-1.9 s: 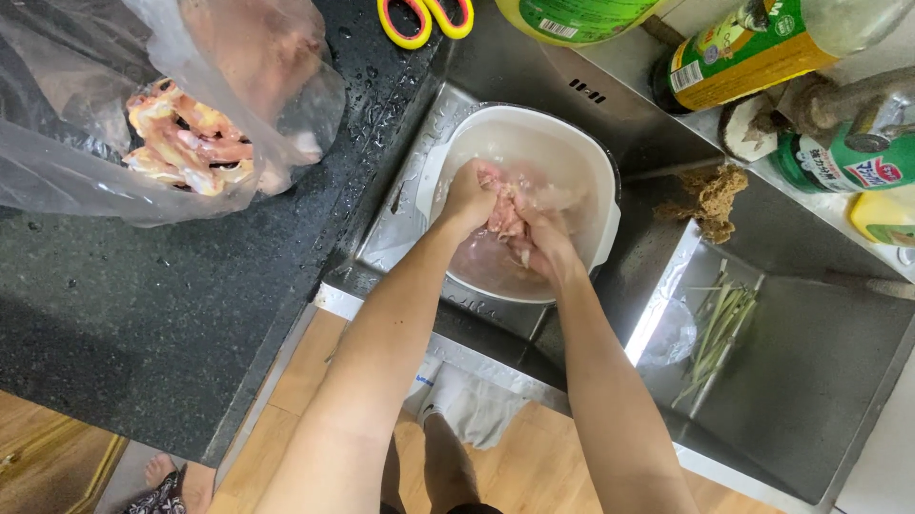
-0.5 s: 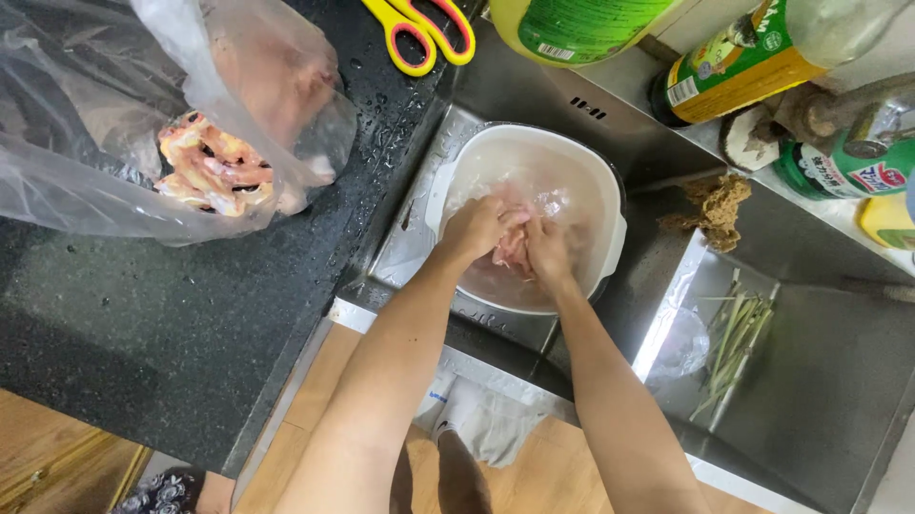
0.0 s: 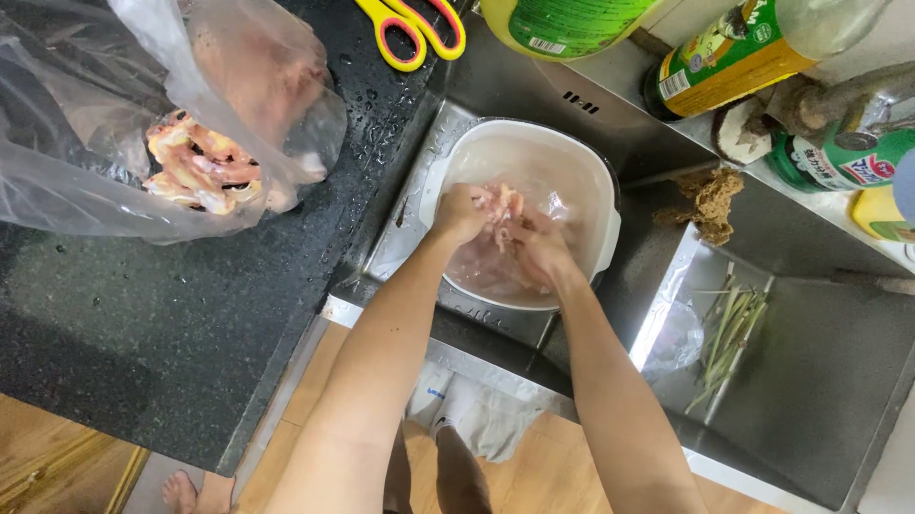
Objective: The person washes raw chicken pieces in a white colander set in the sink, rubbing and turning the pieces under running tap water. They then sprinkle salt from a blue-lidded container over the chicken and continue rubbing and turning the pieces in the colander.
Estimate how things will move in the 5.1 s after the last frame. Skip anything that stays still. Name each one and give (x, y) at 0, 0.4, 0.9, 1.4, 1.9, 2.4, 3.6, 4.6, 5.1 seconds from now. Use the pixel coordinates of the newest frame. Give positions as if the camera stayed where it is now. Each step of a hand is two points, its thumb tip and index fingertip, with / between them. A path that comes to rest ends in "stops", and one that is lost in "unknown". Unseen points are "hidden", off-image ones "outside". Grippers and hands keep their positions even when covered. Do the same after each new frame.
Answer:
white plastic colander: (520, 214) (520, 214) (520, 214) (520, 214) (520, 214) (520, 214) (520, 214) (518, 203) (539, 207)
left hand: (490, 211)/(498, 203) (495, 205)/(491, 198) (485, 203)/(490, 202) (511, 199)/(502, 210) (487, 195)/(485, 191) (509, 213)/(495, 193) (496, 222)/(507, 197) (432, 170)/(420, 153) (440, 171)/(417, 141)
right hand: (512, 217)/(502, 212) (521, 218)/(509, 216) (527, 219)/(514, 210) (510, 219)/(501, 219) (512, 216)/(505, 212) (504, 221)/(501, 230) (505, 224)/(509, 200) (594, 230)/(604, 172) (624, 237)/(639, 191)

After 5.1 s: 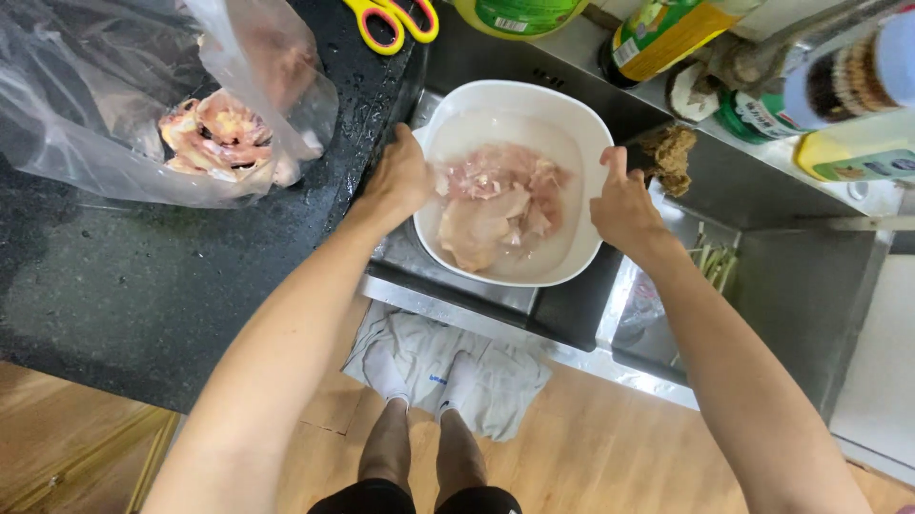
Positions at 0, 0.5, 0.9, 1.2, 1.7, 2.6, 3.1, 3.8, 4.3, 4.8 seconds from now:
raw chicken pieces: (496, 203) (504, 225) (529, 260) (528, 263) (517, 239) (514, 252) (518, 252) (507, 214) (508, 214) (503, 208)
white plastic colander: (512, 183) (534, 211) (563, 254) (564, 259) (553, 233) (548, 236) (556, 240) (543, 246) (546, 268) (536, 254)
left hand: (420, 161)/(395, 136) (439, 165)/(393, 144) (439, 183)/(398, 160) (439, 179)/(403, 151) (424, 123)/(399, 136) (423, 117)/(397, 132) (424, 114)/(403, 129) (416, 127)/(397, 135) (414, 141)/(404, 145) (406, 158)/(391, 164)
right hand: (597, 205)/(606, 161) (631, 220)/(651, 210) (676, 251)/(694, 248) (675, 252)/(687, 245) (681, 223)/(671, 235) (696, 230)/(683, 248) (699, 230)/(687, 246) (687, 237)/(670, 265) (688, 260)/(668, 274) (666, 254)/(655, 278)

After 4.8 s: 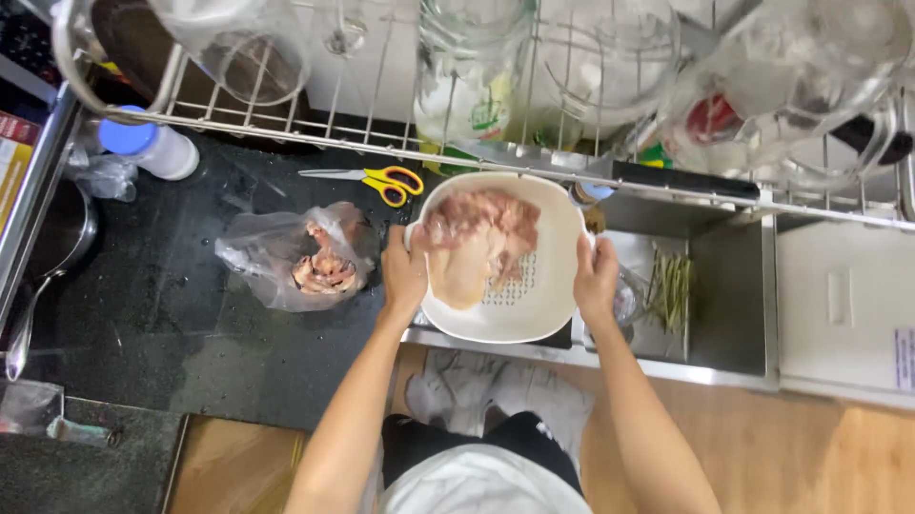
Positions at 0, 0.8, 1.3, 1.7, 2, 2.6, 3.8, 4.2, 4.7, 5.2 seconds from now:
raw chicken pieces: (479, 243) (483, 251) (490, 244) (488, 239) (487, 233) (492, 245) (531, 234) (558, 235) (573, 228) (576, 232)
white plastic colander: (500, 258) (505, 273) (502, 276) (502, 271) (500, 267) (504, 261) (544, 249) (568, 254) (585, 248) (590, 253)
translucent grey basin: hidden hidden hidden hidden hidden (432, 253) (474, 271) (469, 262) (465, 258) (468, 266)
left hand: (422, 231)/(416, 237) (434, 237)/(428, 241) (425, 242)/(422, 247) (427, 238)/(424, 242) (426, 238)/(424, 243) (422, 224)/(426, 222) (442, 285)/(437, 267) (461, 274)/(466, 267) (467, 299)/(482, 283) (487, 302)/(500, 296)
right hand: (579, 241)/(583, 257) (577, 255)/(577, 268) (584, 257)/(580, 269) (578, 256)/(580, 271) (576, 256)/(580, 270) (560, 290)/(554, 285) (599, 293)/(597, 284) (624, 300)/(617, 291) (642, 299)/(633, 288) (644, 304)/(632, 298)

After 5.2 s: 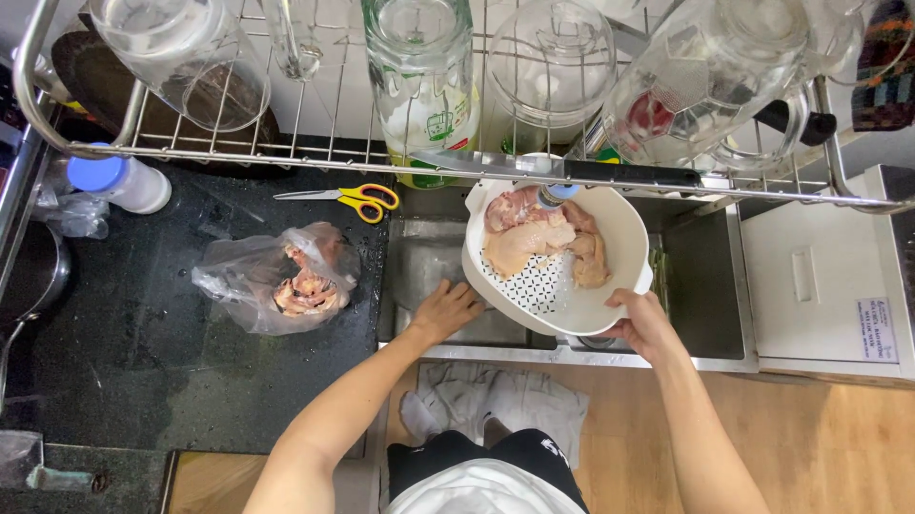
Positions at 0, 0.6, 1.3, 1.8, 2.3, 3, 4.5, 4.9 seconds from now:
raw chicken pieces: (542, 237) (550, 236) (509, 235) (505, 236) (474, 244) (450, 262) (440, 259) (440, 258)
white plastic colander: (556, 256) (564, 254) (520, 245) (519, 244) (475, 253) (459, 271) stops
left hand: (465, 312)/(477, 306) (439, 295)/(452, 274) (412, 283)/(409, 276) (411, 294)/(405, 290) (387, 274)/(400, 287) (402, 283)/(397, 290) (407, 287)/(398, 288) (410, 286)/(389, 280)
right hand: (610, 299)/(600, 295) (618, 303)/(610, 298) (574, 288)/(570, 283) (566, 280)/(560, 280) (525, 269)/(521, 270) (504, 260)/(513, 248) (497, 261)/(506, 238) (490, 277)/(492, 267)

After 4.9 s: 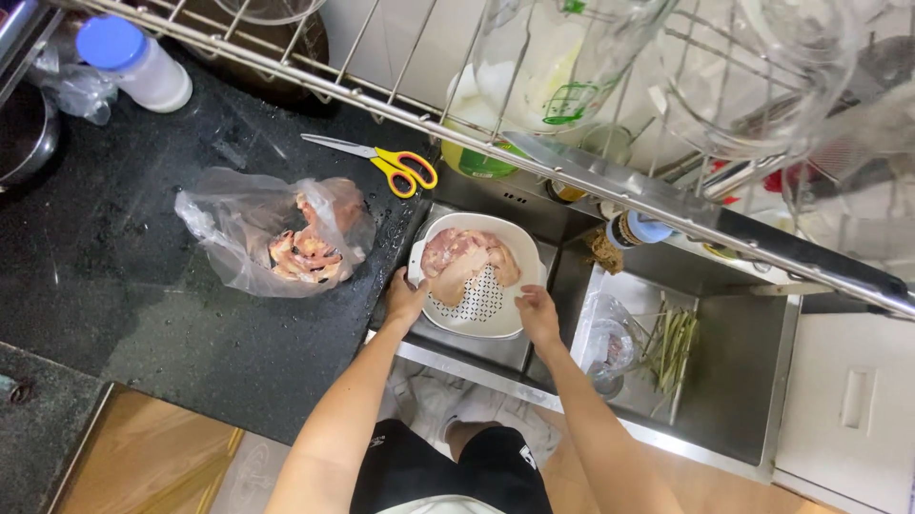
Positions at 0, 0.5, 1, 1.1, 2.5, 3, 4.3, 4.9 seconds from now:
clear plastic bag of chicken bones: (280, 234) (280, 234) (280, 234) (280, 234) (53, 286) outside outside outside
clear plastic salt container: (149, 74) (149, 74) (149, 74) (149, 74) (149, 74) (149, 74) (213, 170) (470, 284)
round blue lid: (112, 40) (112, 40) (112, 40) (112, 40) (112, 40) (112, 40) (185, 144) (475, 280)
left hand: (426, 281)/(405, 266) (428, 282)/(413, 264) (464, 323)/(472, 297) (452, 292)/(457, 280) outside outside (222, 176)/(149, 145) (491, 330)/(467, 257)
right hand: (517, 300)/(522, 289) (507, 307)/(506, 298) (514, 312)/(520, 294) (499, 298)/(496, 283) outside/(8, 239) outside (204, 161)/(212, 107) (440, 289)/(502, 255)

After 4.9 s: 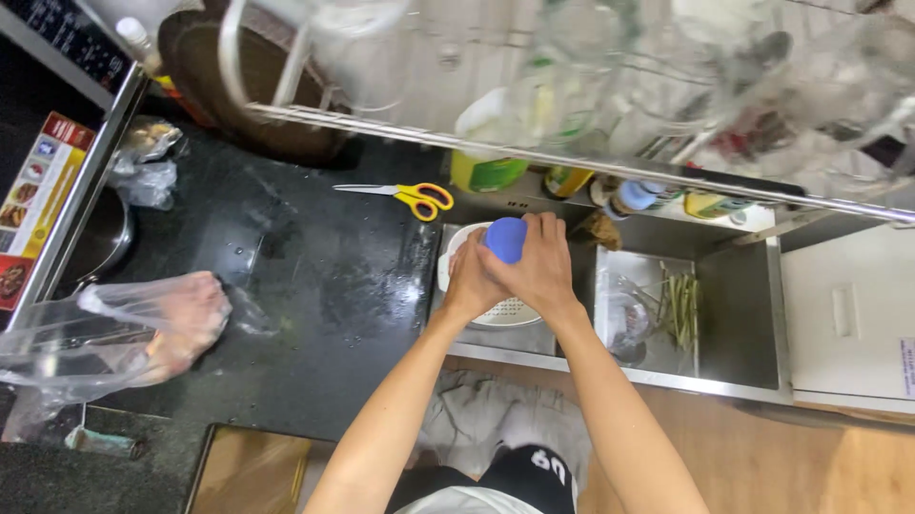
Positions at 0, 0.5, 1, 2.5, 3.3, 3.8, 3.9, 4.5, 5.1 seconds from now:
clear plastic salt container: (499, 251) (547, 270) (549, 277) (521, 255) (520, 278) (513, 273) (514, 274) (534, 270) (479, 260)
round blue lid: (506, 240) (568, 265) (583, 269) (377, 286) stops
left hand: (523, 281)/(494, 229) (562, 309)/(543, 242) (552, 312)/(552, 245) (488, 292)/(470, 233) (450, 277)/(450, 270) (452, 276)/(451, 270) (452, 276)/(452, 269) (455, 282)/(456, 274) (410, 301)/(363, 251)
right hand: (481, 252)/(522, 219) (547, 296)/(559, 232) (582, 304)/(553, 247) (500, 292)/(536, 233) (515, 308)/(543, 253) (514, 308)/(539, 254) (515, 308)/(539, 255) (524, 299)/(558, 253) (466, 295)/(503, 236)

